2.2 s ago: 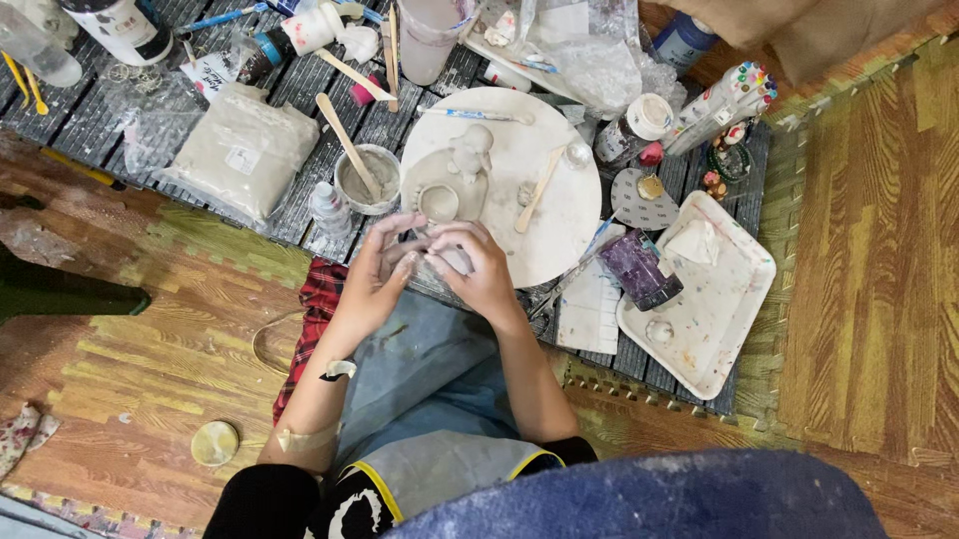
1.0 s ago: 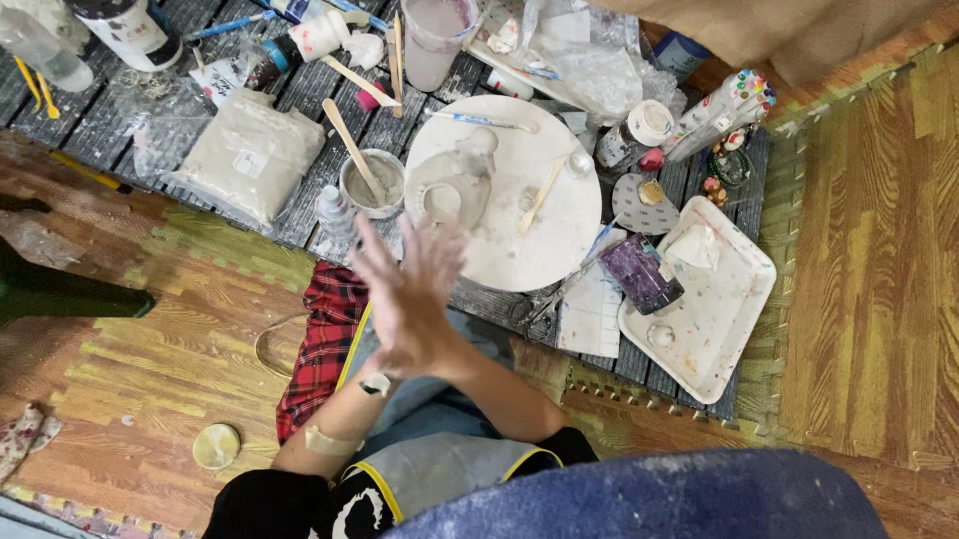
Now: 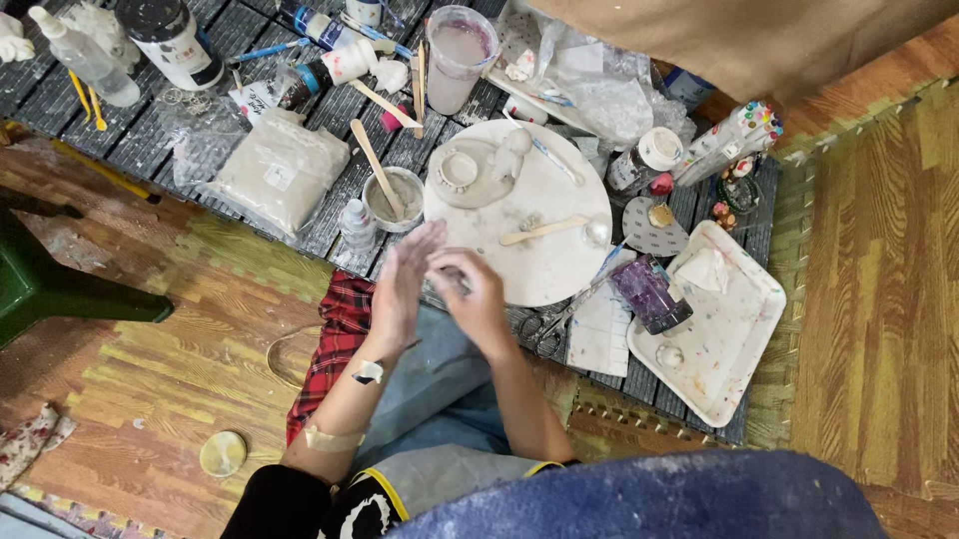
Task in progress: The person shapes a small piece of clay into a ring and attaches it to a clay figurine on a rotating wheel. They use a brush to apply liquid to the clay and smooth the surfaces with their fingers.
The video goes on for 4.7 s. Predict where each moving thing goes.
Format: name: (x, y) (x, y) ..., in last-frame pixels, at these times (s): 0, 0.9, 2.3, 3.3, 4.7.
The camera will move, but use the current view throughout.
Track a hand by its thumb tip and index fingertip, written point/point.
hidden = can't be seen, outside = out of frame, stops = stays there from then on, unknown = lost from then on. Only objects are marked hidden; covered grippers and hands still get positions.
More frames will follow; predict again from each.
small piece of gray clay: (432, 269) (539, 245) (539, 250) (469, 272) hidden
left hand: (390, 246)/(429, 223) (441, 272)/(436, 239) (468, 289)/(451, 236) (459, 287)/(458, 275) (450, 281)/(449, 266)
right hand: (431, 271)/(436, 260) (525, 234)/(533, 229) (519, 241)/(524, 231) (481, 263)/(482, 258) (669, 192)/(655, 187)

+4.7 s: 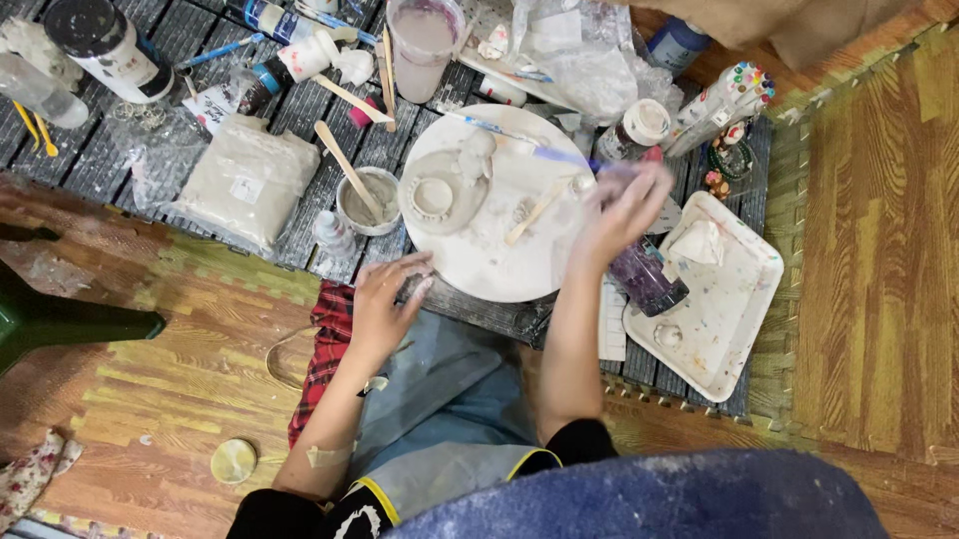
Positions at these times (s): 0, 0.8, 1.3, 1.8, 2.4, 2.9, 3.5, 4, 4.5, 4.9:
thin dark blue paintbrush: (577, 160) (518, 200) (506, 202) (510, 204) (474, 226) (479, 226) (462, 210) (488, 190) (503, 186) (505, 194)
left hand: (428, 286)/(425, 270) (432, 290)/(432, 274) (431, 288)/(430, 274) (431, 292)/(431, 275) (461, 312)/(461, 298) stops
right hand: (650, 177)/(634, 173) (574, 206)/(566, 201) (565, 208)/(555, 204) (569, 209)/(559, 204) (513, 251)/(509, 240) (518, 241)/(513, 231) (494, 210)/(487, 207) (531, 186)/(524, 182) (558, 180)/(549, 176) (559, 189)/(553, 185)

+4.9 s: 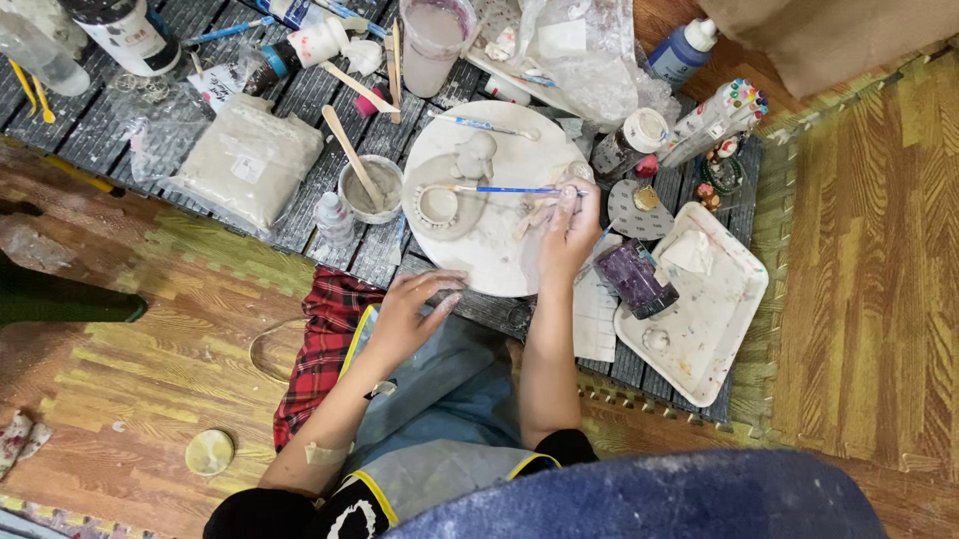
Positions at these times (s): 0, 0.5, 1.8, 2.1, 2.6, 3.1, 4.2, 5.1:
gray clay figurine with ring: (450, 189) (450, 189) (470, 156) (471, 159) (465, 163) stops
thin dark blue paintbrush: (512, 189) (547, 193) stops
left hand: (457, 302)/(459, 288) (431, 287)/(438, 271) (452, 203)/(442, 169) (455, 219)/(445, 188) (447, 219)/(443, 196) (446, 218)/(442, 199) (455, 202)/(451, 177) (452, 192)/(438, 178)
right hand: (566, 186)/(560, 182) (614, 190)/(597, 190) (611, 230)/(597, 219) stops

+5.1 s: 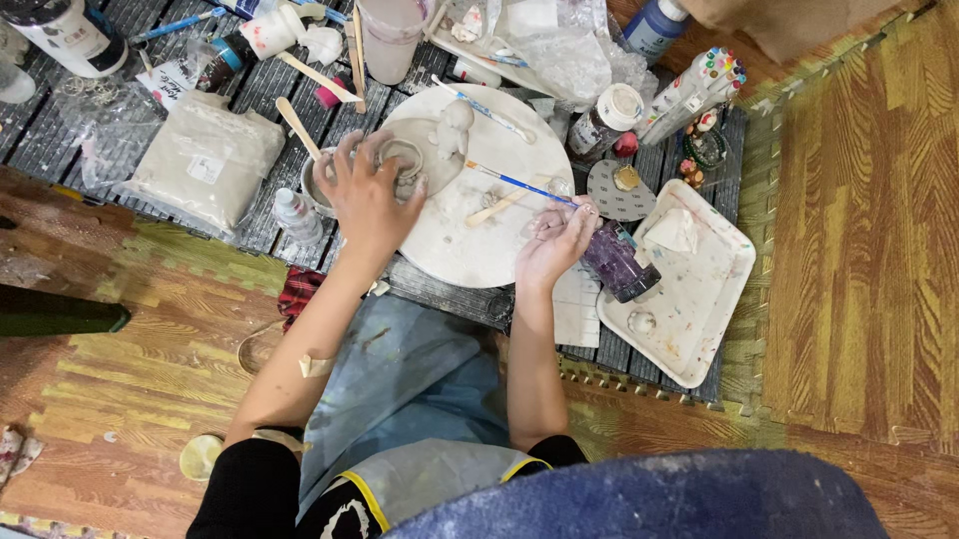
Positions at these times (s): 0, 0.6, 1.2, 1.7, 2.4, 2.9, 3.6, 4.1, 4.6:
round white pottery wheel: (474, 186) (474, 186) (474, 186) (474, 186) (474, 186) (460, 196) stops
gray clay figurine with ring: (424, 153) (426, 151) (428, 152) (425, 154) (424, 156) (357, 199) stops
thin dark blue paintbrush: (523, 184) (525, 184) (526, 184) (523, 185) (523, 185) (523, 189) (518, 192) (513, 195) (505, 196)
left hand: (421, 184)/(405, 170) (425, 190)/(403, 164) (430, 200)/(411, 168) (428, 211)/(416, 183) (425, 213)/(417, 170) (436, 278)/(436, 251) (445, 304)/(439, 261) (447, 292)/(446, 267) (442, 279)/(437, 264)

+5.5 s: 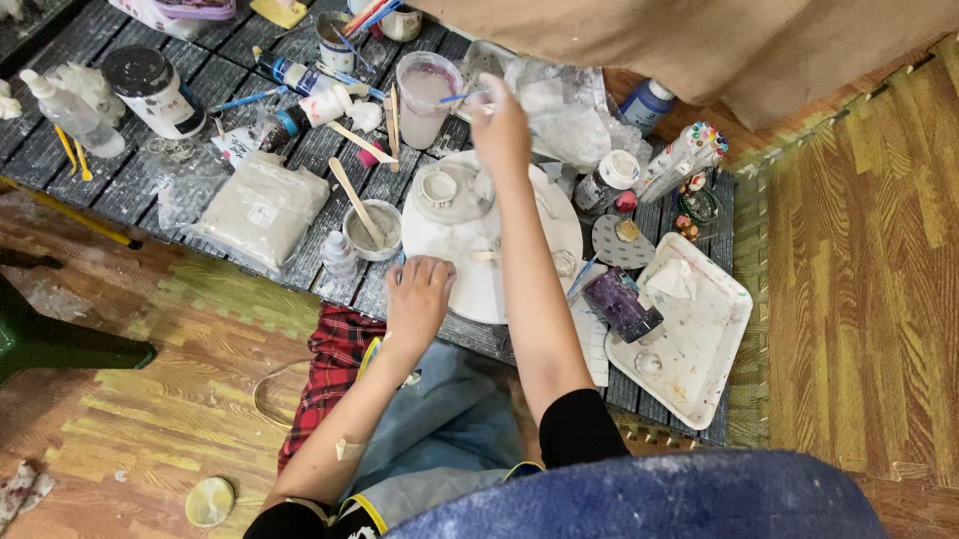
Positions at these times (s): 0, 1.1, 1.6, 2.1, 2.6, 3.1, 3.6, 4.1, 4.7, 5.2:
thin dark blue paintbrush: (458, 97) (439, 101) stops
small clear spray bottle: (339, 256) (339, 256) (339, 256) (339, 256) (339, 256) (339, 256) (339, 256) (366, 298) (374, 311) (366, 314)
small lump of gray clay: hidden (466, 276) (449, 281) (472, 283) (480, 282) (437, 298) (282, 296) (309, 289) (348, 292) (336, 298)
left hand: (453, 282)/(447, 271) (452, 283)/(434, 259) (446, 288)/(443, 278) (466, 294)/(466, 276) (473, 300)/(481, 273) (418, 326)/(426, 303) (286, 304)/(261, 277) (280, 299)/(305, 275) (321, 298)/(348, 276) (311, 292)/(331, 302)
right hand: (474, 102)/(491, 72) (477, 274)/(474, 261) (455, 288)/(457, 267) (475, 284)/(487, 270) (485, 299)/(492, 273) (422, 317)/(411, 289) (347, 282)/(373, 241) (350, 316)/(371, 265) (351, 322)/(364, 283) (350, 326)/(357, 283)

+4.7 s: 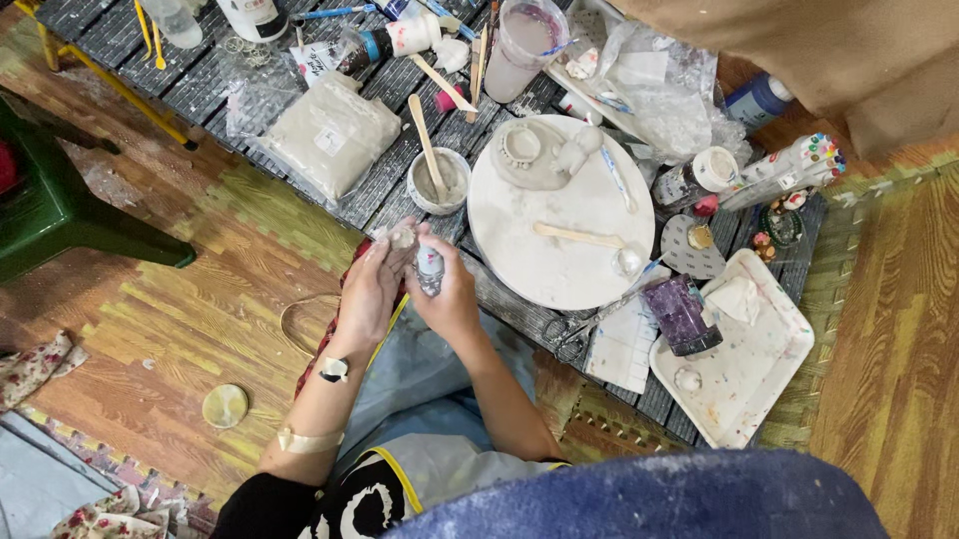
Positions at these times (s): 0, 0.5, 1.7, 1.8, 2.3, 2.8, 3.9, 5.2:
small clear spray bottle: (430, 265) (423, 268) (402, 193) (406, 200) stops
small lump of gray clay: (402, 237) (388, 239) (317, 241) (319, 243) (395, 264) (448, 263) (459, 263) (443, 273)
left hand: (383, 240)/(411, 223) (373, 232)/(391, 246) (308, 223)/(328, 194) (312, 222)/(327, 188) (365, 257)/(418, 226) (433, 274)/(428, 256) (446, 281)/(442, 254) (438, 284)/(439, 263)
right hand: (406, 271)/(428, 235) (405, 275)/(423, 234) (372, 202)/(409, 159) (375, 208)/(421, 162) (406, 277)/(404, 260) (448, 268)/(447, 258) (464, 273)/(462, 253) (456, 277)/(456, 258)

